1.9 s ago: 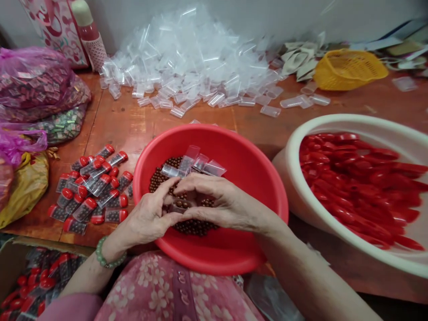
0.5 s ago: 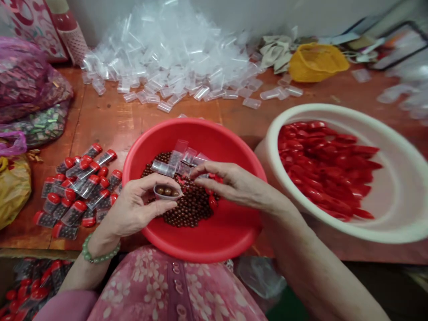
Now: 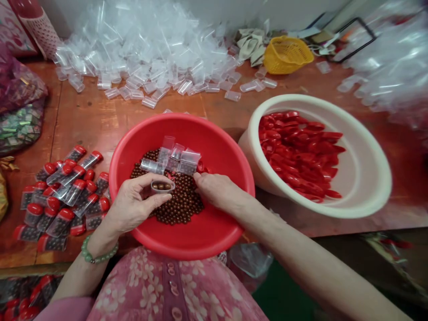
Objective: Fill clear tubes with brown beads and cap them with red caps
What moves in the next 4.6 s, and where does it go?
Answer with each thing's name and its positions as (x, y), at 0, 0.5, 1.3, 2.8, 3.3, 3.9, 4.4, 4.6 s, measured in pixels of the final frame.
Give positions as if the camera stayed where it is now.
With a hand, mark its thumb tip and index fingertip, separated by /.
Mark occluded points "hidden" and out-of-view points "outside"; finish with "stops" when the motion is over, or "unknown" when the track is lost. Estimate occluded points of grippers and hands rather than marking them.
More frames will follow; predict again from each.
clear tube with brown beads: (161, 186) (155, 188) (153, 189) (147, 184) (149, 183) (145, 181) (144, 184) (142, 189)
red cap: hidden (187, 171) (156, 182) (148, 170) (150, 170) (147, 169) (146, 172) (143, 173)
left hand: (174, 194)/(174, 186) (171, 197)/(168, 185) (168, 191)/(167, 189) (143, 170)/(165, 187) (164, 189)/(169, 176) (156, 180)/(161, 182) (153, 183)/(158, 187) (140, 160)/(158, 183)
right hand: (201, 186)/(197, 184) (188, 177)/(177, 167) (168, 186)/(155, 185) (154, 176)/(150, 163) (155, 175)/(149, 167) (145, 204)/(144, 165) (148, 193)/(141, 168) (147, 195)/(138, 170)

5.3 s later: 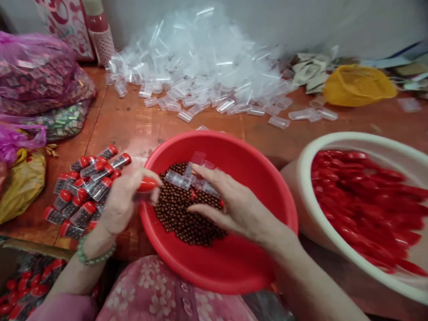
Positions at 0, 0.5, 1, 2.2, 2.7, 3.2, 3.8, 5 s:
red cap: (147, 184) (104, 162) hidden hidden hidden hidden hidden hidden
clear tube with brown beads: (178, 180) (178, 180) (181, 181) hidden hidden (192, 204) (197, 191) (197, 199)
left hand: (146, 171)/(161, 187) (113, 163)/(111, 153) (169, 180)/(170, 176) (172, 179)/(177, 171) (176, 178)/(177, 179) (198, 209)/(206, 182) (205, 206)/(210, 201) (217, 213)/(209, 205)
right hand: (191, 202)/(189, 169) (186, 189)/(188, 181) (189, 186)/(187, 183) (232, 216)/(229, 222) (185, 220)/(181, 223) unknown

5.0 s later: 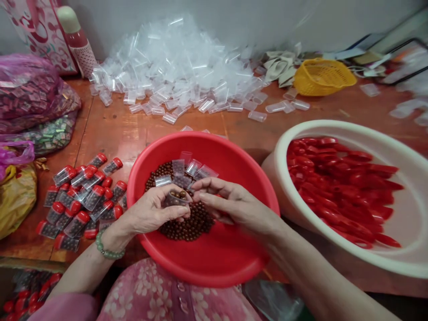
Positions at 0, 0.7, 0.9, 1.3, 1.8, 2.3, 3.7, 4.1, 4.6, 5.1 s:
clear tube with brown beads: (176, 199) (169, 196) (170, 194) (166, 192) (162, 189) (164, 185) (170, 210) (173, 206) (176, 202) (176, 197)
red cap: hidden hidden (206, 176) (190, 184) (188, 202) (196, 199) (171, 188) (177, 184) (181, 182) (179, 180)
red cap: hidden hidden (188, 196) (182, 195) (198, 201) hidden hidden hidden hidden hidden
left hand: (195, 211)/(191, 203) (186, 215)/(185, 196) (192, 213)/(185, 193) (189, 205)/(181, 190) (185, 198)/(179, 186) (152, 161)/(182, 177) (177, 220)/(199, 215) (166, 229)/(199, 205) (178, 221)/(199, 201) (181, 212)/(197, 197)
right hand: (199, 192)/(192, 186) (200, 179)/(201, 175) (209, 165)/(207, 160) (194, 171)/(196, 164) (189, 206)/(177, 186) (193, 199)/(189, 187) (173, 190)/(172, 180) (180, 186)/(180, 176) (181, 182)/(181, 175) (180, 181)/(181, 175)

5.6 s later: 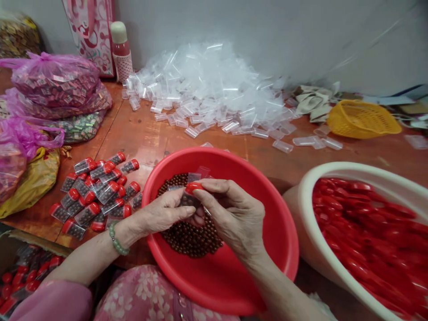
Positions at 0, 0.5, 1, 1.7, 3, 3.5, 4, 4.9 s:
clear tube with brown beads: (191, 201) (183, 200) (186, 202) (192, 192) (196, 205) (197, 210) (170, 204) (167, 205)
red cap: (195, 188) (186, 183) (189, 188) (195, 176) (200, 187) (200, 193) (171, 184) (165, 187)
left hand: (204, 210)/(206, 207) (195, 201)/(198, 204) (198, 201)/(205, 203) (178, 173)/(200, 190) (187, 168)/(223, 192) (193, 182)/(209, 196) (176, 167)/(201, 192) (155, 176)/(182, 188)
right hand: (196, 191)/(198, 189) (176, 209)/(185, 178) (182, 205)/(186, 177) (179, 201)/(193, 171) (184, 211)/(198, 181) (187, 215)/(197, 187) (189, 225)/(197, 171) (212, 215)/(211, 209)

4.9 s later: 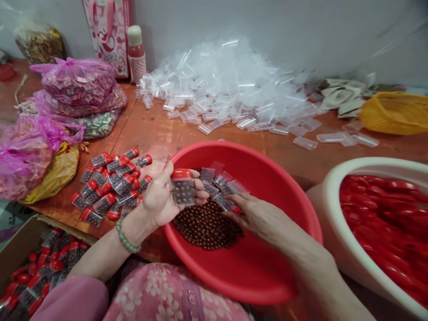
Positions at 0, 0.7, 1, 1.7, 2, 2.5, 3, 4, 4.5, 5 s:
clear tube with brown beads: hidden (206, 196) (204, 196) (200, 206) (194, 214) (197, 206) (199, 197) hidden hidden hidden
left hand: (170, 165)/(199, 175) (99, 250)/(99, 252) unknown
right hand: (227, 209)/(226, 203) (211, 203)/(212, 203) (204, 203)/(202, 194) (202, 213)/(188, 200) (200, 216)/(194, 212) (198, 211)/(199, 213) (206, 208)/(202, 197) (254, 214)/(250, 219) (218, 214)/(214, 217) (196, 227)/(184, 215)

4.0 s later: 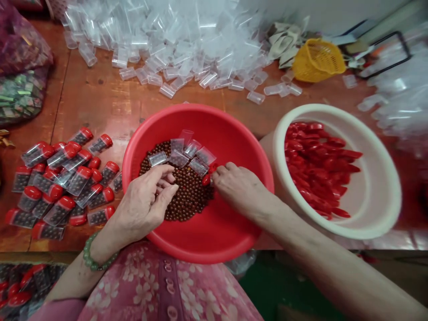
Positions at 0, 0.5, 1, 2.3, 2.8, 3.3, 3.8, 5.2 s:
clear tube with brown beads: hidden hidden hidden (183, 195) (177, 192) (175, 179) (184, 185) (180, 184)
left hand: (175, 187)/(179, 177) (175, 186)/(177, 174) (166, 180)/(173, 169) (194, 204)/(202, 180) (196, 202)/(192, 192) (192, 192)/(190, 183) (199, 191)/(199, 189) (208, 194)/(189, 190)
right hand: (218, 180)/(215, 184) (188, 188)/(185, 190) (171, 211)/(157, 202) (187, 204)/(178, 191) (184, 199)/(191, 196) (212, 194)/(213, 192) (215, 175)/(206, 173) (205, 218)/(218, 200)

